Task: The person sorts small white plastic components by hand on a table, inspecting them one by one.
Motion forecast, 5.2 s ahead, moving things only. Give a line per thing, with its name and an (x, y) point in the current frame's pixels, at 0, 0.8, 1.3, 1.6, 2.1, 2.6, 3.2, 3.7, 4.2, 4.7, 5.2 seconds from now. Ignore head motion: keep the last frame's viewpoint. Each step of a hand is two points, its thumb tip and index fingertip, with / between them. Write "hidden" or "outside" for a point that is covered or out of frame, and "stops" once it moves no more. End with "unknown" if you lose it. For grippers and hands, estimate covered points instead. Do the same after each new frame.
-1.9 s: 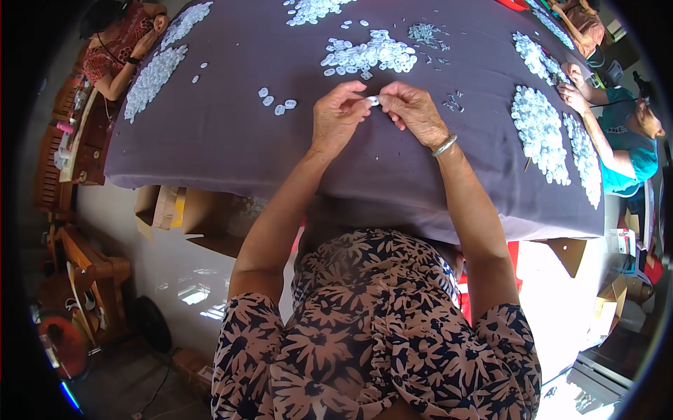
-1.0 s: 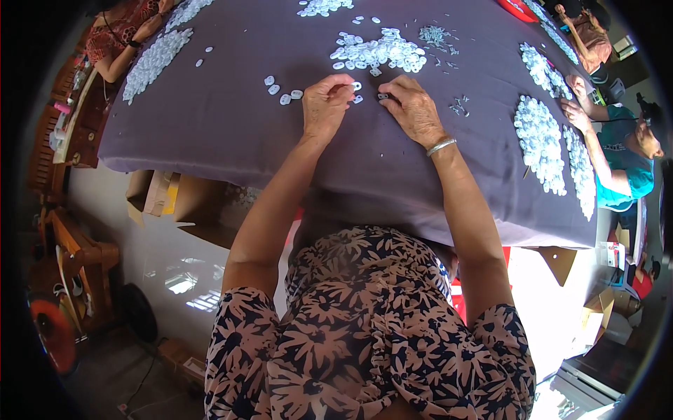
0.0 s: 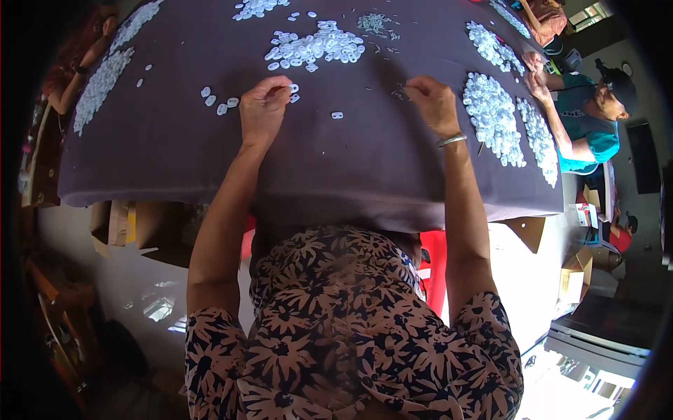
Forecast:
small white plastic buckle piece: (338, 115) (339, 116) (331, 105) (331, 105) (321, 99) (326, 99) (325, 96) (324, 97) (321, 95) (315, 92) (318, 91)
white oval plastic piece: (293, 88) (283, 91) (277, 93) (277, 93) hidden hidden hidden hidden hidden hidden hidden
left hand: (288, 88)/(290, 84) (298, 91)/(304, 81) (323, 104)/(324, 83) (326, 106)/(325, 86) (318, 98)/(312, 80) stops
right hand: (404, 91)/(408, 86) (343, 118)/(343, 109) (334, 100)/(336, 102) (333, 103)/(333, 104) (393, 70)/(393, 70) (367, 88)/(372, 83) (323, 84)/(319, 85) (323, 85)/(321, 86) (321, 86)/(320, 87) (317, 84)/(316, 84) (320, 83)/(315, 82)

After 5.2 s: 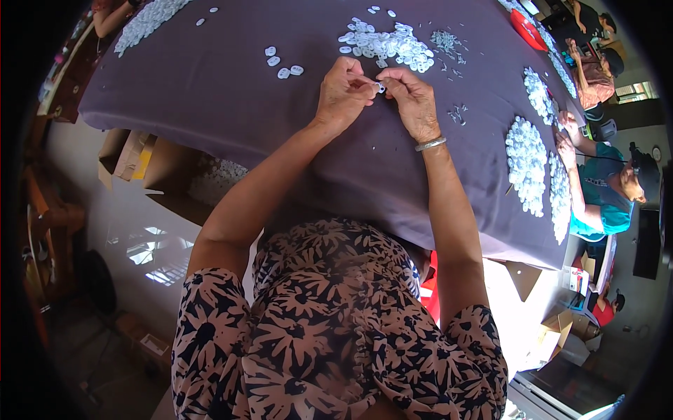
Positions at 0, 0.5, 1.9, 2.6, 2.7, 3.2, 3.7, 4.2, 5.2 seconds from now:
small white plastic buckle piece: (381, 87) (382, 88) (378, 80) (376, 83) (376, 84) (375, 83) (365, 71) (382, 96) (384, 100)
white oval plastic cover: hidden hidden hidden (365, 97) (365, 97) (365, 97) (359, 99) (392, 84) (387, 87)
small metal pin: hidden hidden (381, 77) (376, 78) (375, 78) (376, 77) (365, 64) (383, 89) hidden
left hand: (377, 87)/(362, 74) (380, 86)/(364, 74) (375, 80)/(361, 69) (372, 82)/(368, 66) (372, 81)/(367, 66) (370, 82)/(366, 64) (360, 70)/(351, 53) (377, 91)/(371, 70) (381, 97)/(375, 74)
right hand: (386, 81)/(382, 78) (386, 80)/(381, 80) (382, 84)/(380, 87) (381, 87)/(377, 88) (380, 87)/(377, 89) (379, 85)/(375, 86) (362, 98)/(365, 92) (398, 81)/(396, 77) unknown

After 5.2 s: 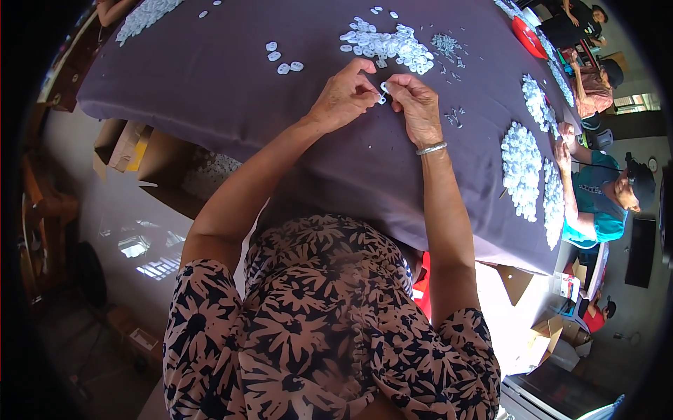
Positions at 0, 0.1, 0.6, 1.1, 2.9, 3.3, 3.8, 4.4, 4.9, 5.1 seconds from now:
small white plastic buckle piece: (382, 100) (382, 100) (380, 98) (371, 89) (371, 97) (377, 101) (378, 105) (378, 108) (316, 57) hidden
left hand: (379, 96)/(374, 74) (379, 96)/(374, 74) (377, 96)/(372, 72) (366, 93)/(360, 71) (371, 90)/(378, 84) (372, 93)/(383, 81) (376, 96)/(388, 85) (377, 101)/(390, 89) (315, 55)/(318, 53) (276, 46)/(277, 43)

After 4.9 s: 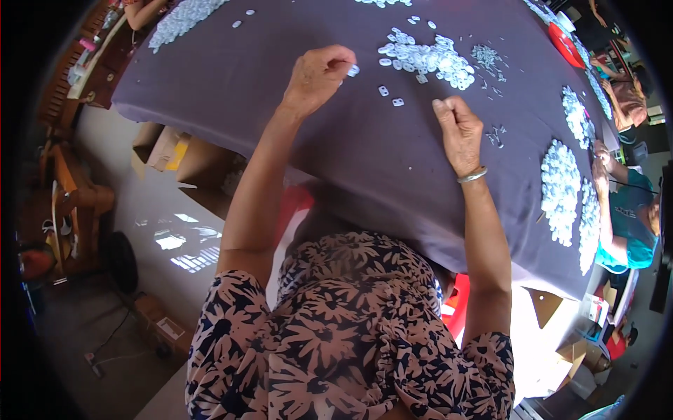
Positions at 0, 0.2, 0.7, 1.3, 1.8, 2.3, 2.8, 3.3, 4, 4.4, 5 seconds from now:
small white plastic buckle piece: (397, 102) (397, 102) (397, 102) (397, 102) (397, 102) (397, 102) (397, 102) (397, 102) (416, 117) (421, 109) (417, 110)
handful of white plastic pieces: hidden hidden hidden (398, 50) (398, 63) (418, 97) stops
left hand: (350, 68)/(354, 66) (310, 58)/(312, 56) (334, 77)/(329, 64) (349, 64)/(346, 52) (360, 69)/(356, 59) (372, 86)/(383, 78) (388, 92)/(397, 85) (390, 69)/(382, 82) (405, 85)/(402, 87) (414, 111)/(417, 84) (411, 111)/(413, 86)
right hand: (435, 102)/(442, 116) (441, 96)/(449, 117) (467, 88)/(463, 105) (412, 67)/(415, 57) (385, 69)/(391, 64) (446, 97)/(445, 93) (449, 93)/(449, 91) (431, 113)/(430, 110) (418, 116)/(419, 112) (428, 111)/(426, 107) (421, 111)/(419, 106)

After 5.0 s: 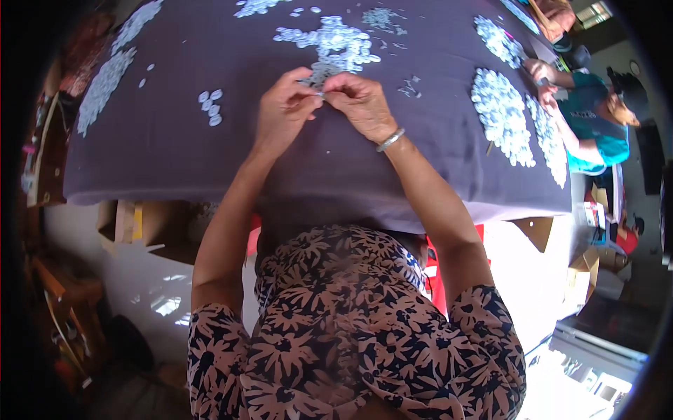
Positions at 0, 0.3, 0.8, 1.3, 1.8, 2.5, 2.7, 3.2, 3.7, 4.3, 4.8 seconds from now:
small white plastic buckle piece: (321, 96) (317, 95) (304, 87) (308, 89) (308, 87) (310, 87) (309, 87) (310, 88) (313, 90) (329, 88) (331, 96)
small metal pin: hidden hidden hidden hidden hidden hidden hidden hidden hidden (341, 80) (329, 91)
left hand: (319, 99)/(313, 74) (315, 98)/(310, 76) (303, 86)/(290, 69) (307, 87)/(297, 70) (307, 86)/(298, 71) (309, 88)/(300, 73) (309, 89)/(300, 73) (310, 89)/(301, 73) (310, 89)/(302, 73) (324, 91)/(314, 70) (324, 96)/(318, 72)
right hand: (328, 94)/(324, 91) (328, 96)/(324, 92) (419, 93)/(420, 89) (409, 94)/(412, 89) (422, 90)/(422, 86) (413, 92)/(415, 85) (414, 90)/(415, 83) (413, 85)/(414, 80) (398, 86)/(398, 85) (348, 76)/(343, 75) (333, 81)/(328, 86)

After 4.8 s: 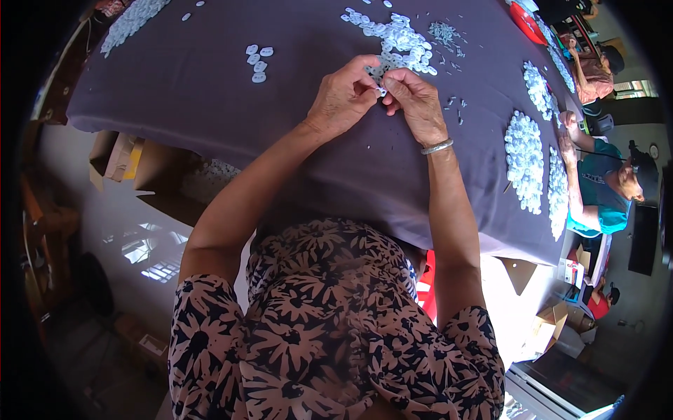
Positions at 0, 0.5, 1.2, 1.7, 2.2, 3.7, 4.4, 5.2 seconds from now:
small white plastic buckle piece: (382, 92) (380, 92) (378, 92) (376, 89) (371, 85) (345, 63) (346, 64) (382, 94)
white oval plastic cover: hidden hidden hidden hidden hidden (367, 88) (397, 101) (399, 87)
small metal pin: (382, 86) (378, 86) hidden hidden hidden (345, 56) (346, 57) (384, 88)
left hand: (376, 90)/(377, 65) (376, 90)/(372, 76) (375, 89)/(365, 68) (372, 87)/(365, 68) (369, 83)/(365, 79) (338, 64)/(333, 61) (339, 63)/(335, 61) (376, 92)/(377, 72)
right hand: (389, 79)/(382, 82) (383, 82)/(379, 85) (381, 83)/(381, 88) (379, 82)/(380, 88) (411, 70)/(397, 78) (372, 92)/(373, 80) (402, 99)/(397, 90) (401, 86)/(399, 80)

